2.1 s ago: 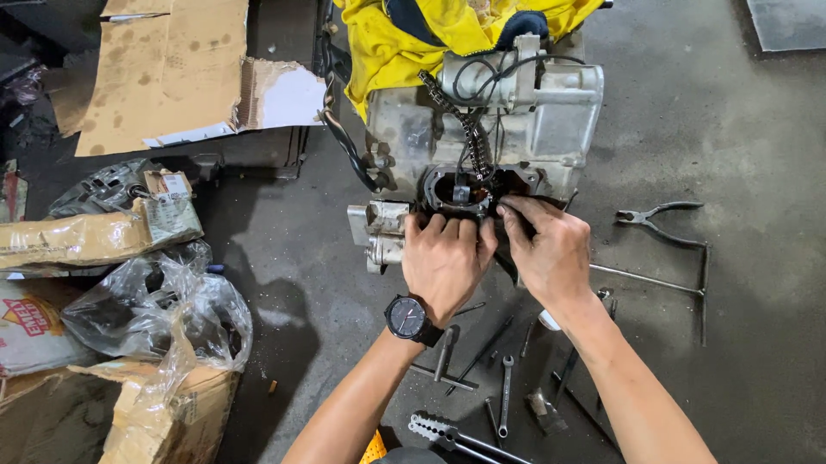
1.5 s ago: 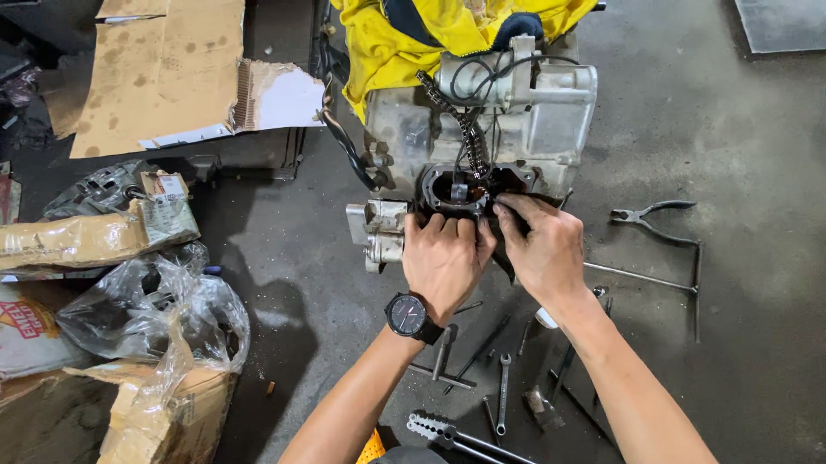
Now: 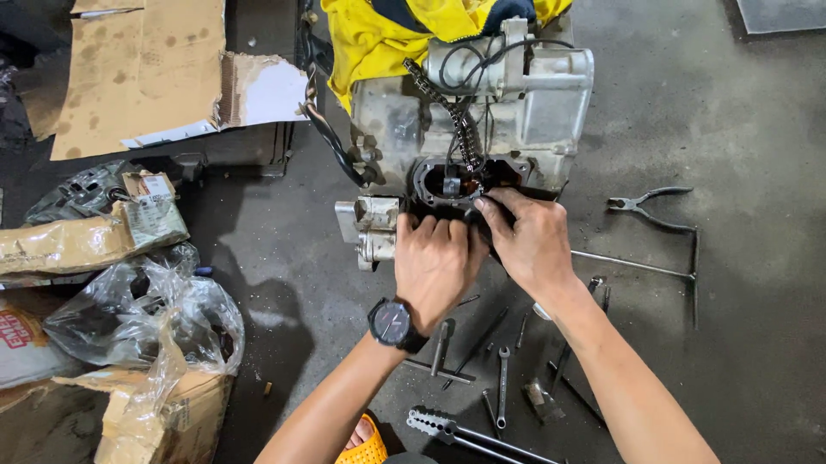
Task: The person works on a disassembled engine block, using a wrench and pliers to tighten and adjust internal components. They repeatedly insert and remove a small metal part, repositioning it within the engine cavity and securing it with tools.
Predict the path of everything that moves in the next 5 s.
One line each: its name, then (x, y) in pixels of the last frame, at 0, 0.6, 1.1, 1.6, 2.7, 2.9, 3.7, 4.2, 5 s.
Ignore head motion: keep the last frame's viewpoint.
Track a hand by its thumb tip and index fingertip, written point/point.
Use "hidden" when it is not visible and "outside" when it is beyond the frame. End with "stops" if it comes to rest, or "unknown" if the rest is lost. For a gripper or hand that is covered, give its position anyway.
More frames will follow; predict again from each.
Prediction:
short metal stud with nuts: hidden (380, 358) (397, 356) (433, 350) (450, 350) (461, 344) (480, 336) (468, 335) (461, 341)
left hand: (476, 229)/(455, 245) (377, 366)/(379, 357) (387, 363)/(389, 355) (416, 360)/(416, 351) (435, 356)/(435, 344) (440, 346)/(444, 352) (460, 334)/(452, 328) (459, 358)/(452, 311) (459, 358)/(455, 331)
right hand: (483, 204)/(486, 191) (477, 346)/(477, 325) (421, 369)/(420, 362) (454, 357)/(456, 337) (459, 361)/(459, 340) (470, 352)/(472, 333) (491, 339)/(494, 323) (488, 340)/(493, 323) (480, 350)/(483, 330)

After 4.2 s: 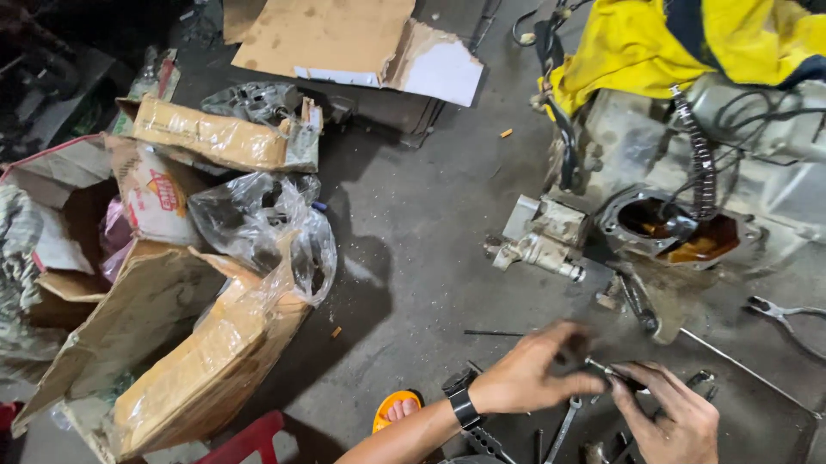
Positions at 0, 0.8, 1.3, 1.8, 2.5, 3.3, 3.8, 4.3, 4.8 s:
short metal stud with nuts: (601, 367) (615, 374) (603, 371) (601, 371) (609, 375) (622, 332) (664, 264) stops
left hand: (599, 389)/(597, 337) (630, 393)/(624, 363) (593, 376)/(581, 369) (572, 364)/(565, 372) (607, 386)/(606, 367) (615, 341)/(620, 335) (647, 271)/(655, 274) (651, 267)/(660, 274) (645, 283)/(633, 260)
right hand: (613, 381)/(625, 365) (618, 389)/(630, 371) (612, 390)/(626, 372) (613, 392)/(625, 372) (614, 394)/(624, 374) (630, 349)/(623, 342) (676, 273)/(667, 266) (677, 256)/(667, 263) (693, 273)/(676, 285)

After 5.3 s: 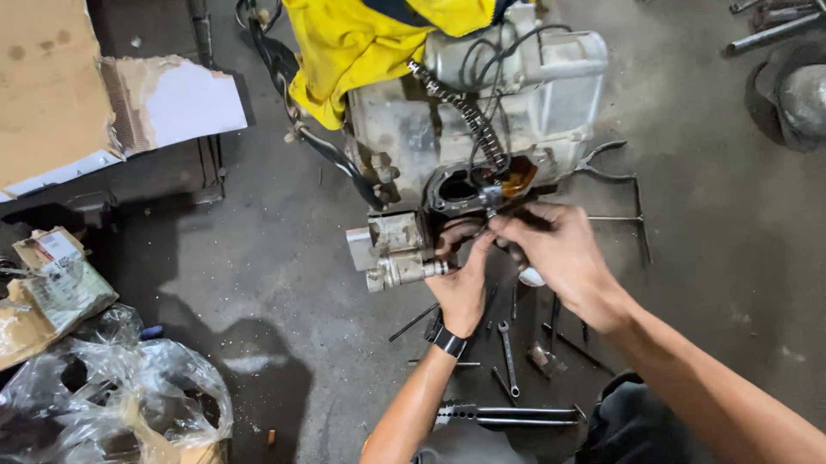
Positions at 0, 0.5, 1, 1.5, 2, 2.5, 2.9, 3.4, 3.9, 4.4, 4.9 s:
left hand: (487, 235)/(478, 233) (489, 232)/(480, 227) (483, 233)/(477, 226) (466, 232)/(480, 209) (466, 231)/(476, 204) (467, 232)/(477, 205) (470, 231)/(479, 203) (472, 230)/(481, 204) (463, 228)/(481, 206) (463, 228)/(485, 224) (464, 227)/(488, 226)
right hand: (496, 225)/(494, 231) (498, 216)/(492, 231) (495, 210)/(486, 227) (493, 221)/(486, 231) (498, 217)/(487, 234) (502, 210)/(487, 231) (497, 217)/(489, 234) stops

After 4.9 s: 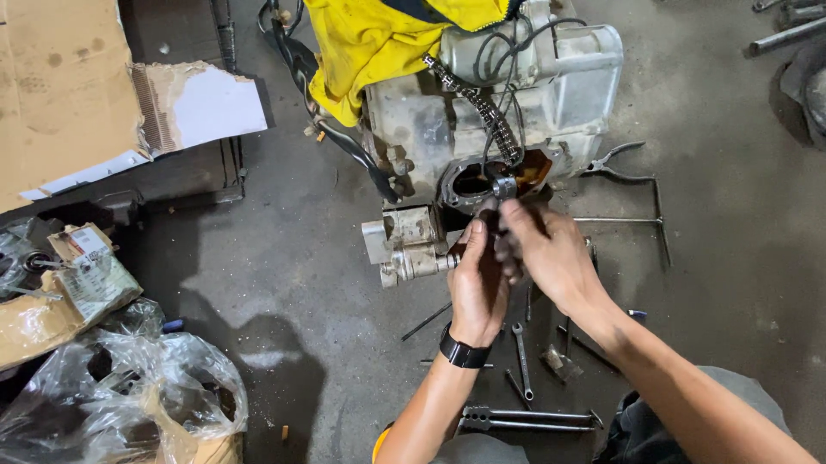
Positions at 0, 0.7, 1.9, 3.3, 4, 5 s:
silver combination wrench: (523, 362) (523, 362) (523, 362) (508, 353) (560, 185) (539, 200)
left hand: (473, 224)/(497, 223) (474, 224)/(496, 217) (478, 309)/(472, 292) (476, 284)/(477, 273) (482, 243)/(477, 227) (477, 243)/(476, 218)
right hand: (504, 210)/(502, 230) (505, 210)/(502, 223) (566, 258)/(570, 269) (502, 366)/(510, 351) (566, 205)/(535, 187) (537, 223)/(534, 207)

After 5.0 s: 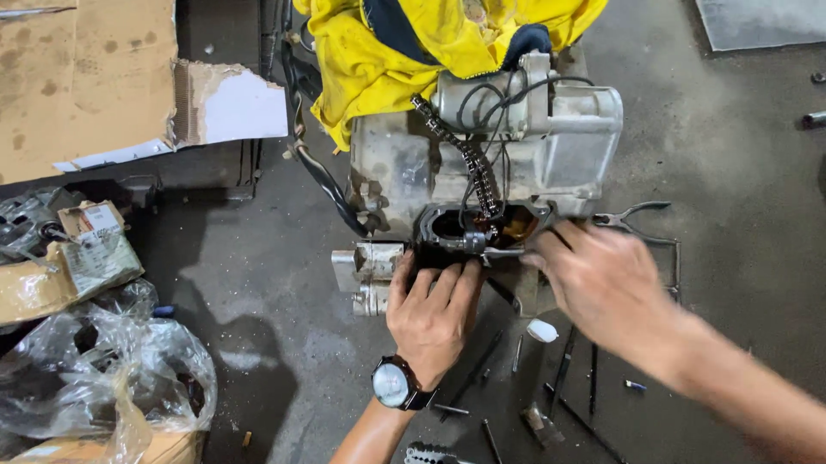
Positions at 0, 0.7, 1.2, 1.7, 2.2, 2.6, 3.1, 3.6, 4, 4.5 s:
silver combination wrench: (539, 251) (555, 255) (540, 250) (528, 285) (539, 252) (539, 256) (528, 285) (537, 253) (534, 252) (546, 274)
right hand: (537, 274)/(537, 257) (551, 270)/(561, 257) (553, 266)/(534, 245) (510, 274)/(512, 270) (539, 264)/(533, 244) (542, 261)/(531, 244) (515, 273)/(521, 270) (534, 265)/(529, 248) (520, 262)/(526, 246) (537, 271)/(541, 268)

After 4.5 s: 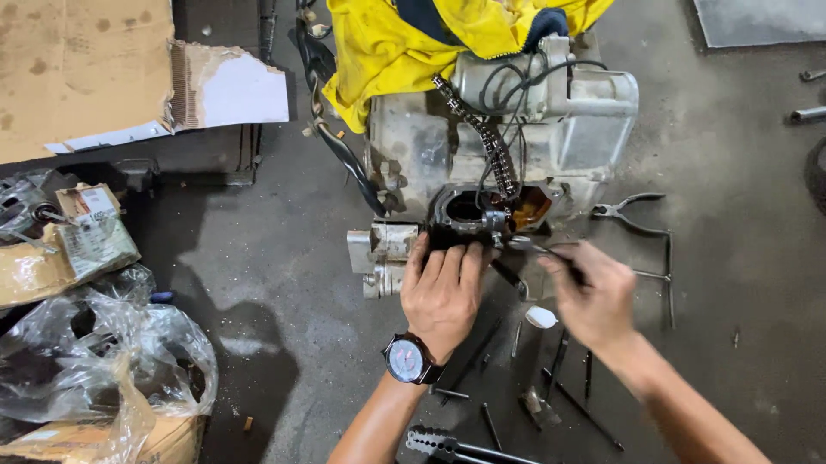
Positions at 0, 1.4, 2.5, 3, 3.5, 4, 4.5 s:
silver combination wrench: (558, 258) (569, 236) (579, 262) (554, 233) (535, 266) (554, 230) (530, 260)
right hand: (545, 256)/(548, 254) (564, 246)/(574, 238) (567, 255)/(569, 251) (534, 252)/(541, 235) (525, 256)/(528, 253) (538, 244)/(547, 225) (517, 247)/(520, 245)

